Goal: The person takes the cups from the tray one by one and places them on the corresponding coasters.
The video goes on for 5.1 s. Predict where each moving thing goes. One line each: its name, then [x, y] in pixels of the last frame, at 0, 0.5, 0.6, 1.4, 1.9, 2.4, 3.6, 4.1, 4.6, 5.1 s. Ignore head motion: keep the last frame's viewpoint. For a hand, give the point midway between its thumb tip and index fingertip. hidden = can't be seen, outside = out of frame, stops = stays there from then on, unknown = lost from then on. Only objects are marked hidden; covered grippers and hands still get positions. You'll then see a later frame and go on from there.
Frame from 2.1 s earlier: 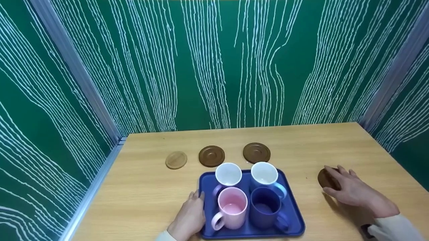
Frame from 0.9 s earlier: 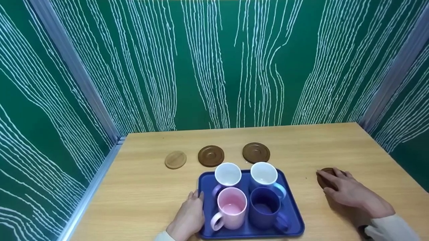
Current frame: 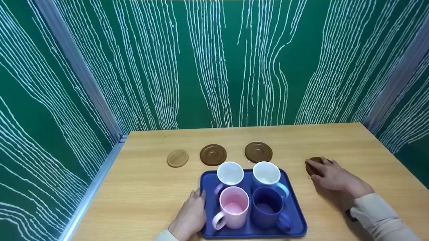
dark brown round coaster: [320, 168] [312, 161] [311, 160] [305, 153] stops
right hand: [317, 167] [309, 158] [308, 157] [302, 150] [302, 149] [304, 148] [298, 188] [297, 195] stops

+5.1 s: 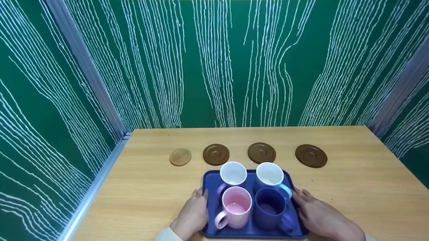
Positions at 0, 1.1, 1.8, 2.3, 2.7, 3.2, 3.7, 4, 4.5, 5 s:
purple mug with white interior: [233, 179] [233, 179] [233, 179] [232, 179] [233, 179] [233, 179] [233, 178] [231, 175] [226, 168] [212, 152]
left hand: [215, 195] [217, 176] [230, 185] [231, 188] [231, 189] [230, 188] [229, 188] [227, 186] [223, 180] [211, 165]
right hand: [297, 197] [296, 198] [295, 199] [295, 209] stops

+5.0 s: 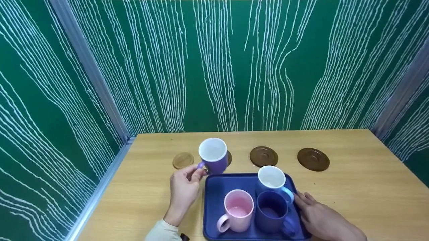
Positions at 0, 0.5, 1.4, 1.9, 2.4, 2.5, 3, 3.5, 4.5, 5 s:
purple mug with white interior: [214, 156] [198, 141] [184, 138] [178, 139] [177, 143] [177, 145] [178, 147] [179, 149] stops
left hand: [213, 169] [200, 153] [189, 147] [185, 149] [185, 151] [184, 151] [185, 153] stops

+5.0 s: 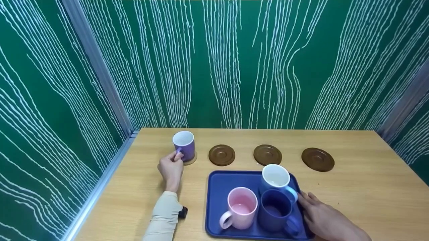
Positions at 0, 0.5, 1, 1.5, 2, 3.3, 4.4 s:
left hand: [190, 152] [190, 151] [190, 150] [186, 149] [178, 143] [212, 149] [236, 209]

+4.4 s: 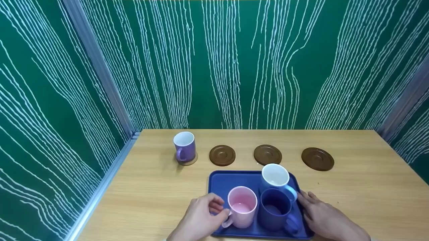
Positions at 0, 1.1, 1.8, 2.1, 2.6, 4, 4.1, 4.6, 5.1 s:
pink mug: [242, 207] [242, 207] [242, 207] [242, 206] [242, 206] [243, 205] [241, 204] [240, 190] [243, 175]
left hand: [236, 208] [240, 217] [239, 219] [239, 219] [239, 220] [238, 216] [238, 214] [237, 200] [240, 186]

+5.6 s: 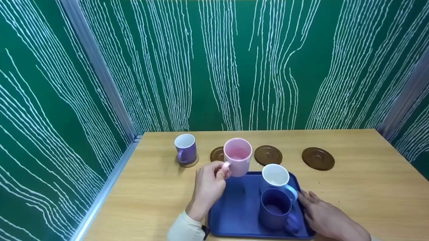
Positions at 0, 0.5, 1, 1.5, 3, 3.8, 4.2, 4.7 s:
pink mug: [237, 157] [230, 144] [227, 132] [220, 128] [217, 135] [219, 139] [219, 141] [220, 143]
left hand: [236, 168] [232, 156] [232, 145] [228, 140] [226, 145] [228, 149] [230, 151] [230, 153]

